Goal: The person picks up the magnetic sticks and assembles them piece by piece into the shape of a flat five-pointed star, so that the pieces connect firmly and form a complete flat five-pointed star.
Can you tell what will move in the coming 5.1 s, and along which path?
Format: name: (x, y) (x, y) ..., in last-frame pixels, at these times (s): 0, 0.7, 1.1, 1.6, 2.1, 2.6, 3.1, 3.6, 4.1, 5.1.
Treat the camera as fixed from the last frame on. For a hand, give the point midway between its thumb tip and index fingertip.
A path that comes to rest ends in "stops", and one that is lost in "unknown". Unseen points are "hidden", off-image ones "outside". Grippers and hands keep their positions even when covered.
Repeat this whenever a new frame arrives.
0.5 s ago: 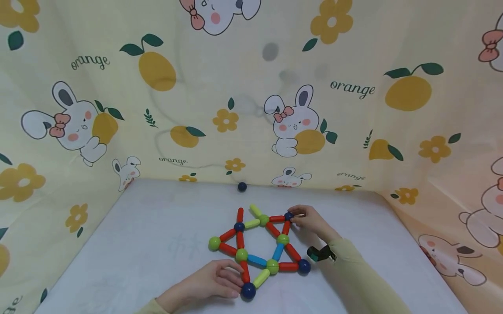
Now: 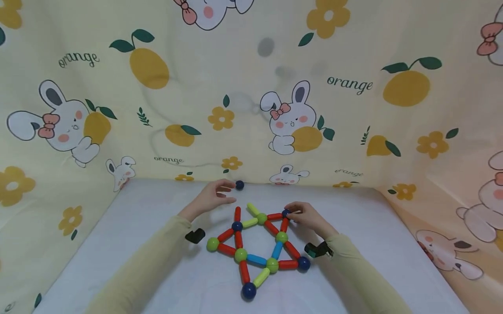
dark blue magnetic ball: (240, 185) (239, 185) (239, 192) (245, 200) (242, 203) (241, 204) (241, 204) (241, 205) (242, 205) hidden
left hand: (241, 194) (246, 183) (247, 192) (251, 198) (247, 201) (247, 203) (245, 206) (245, 206) (233, 213) unknown

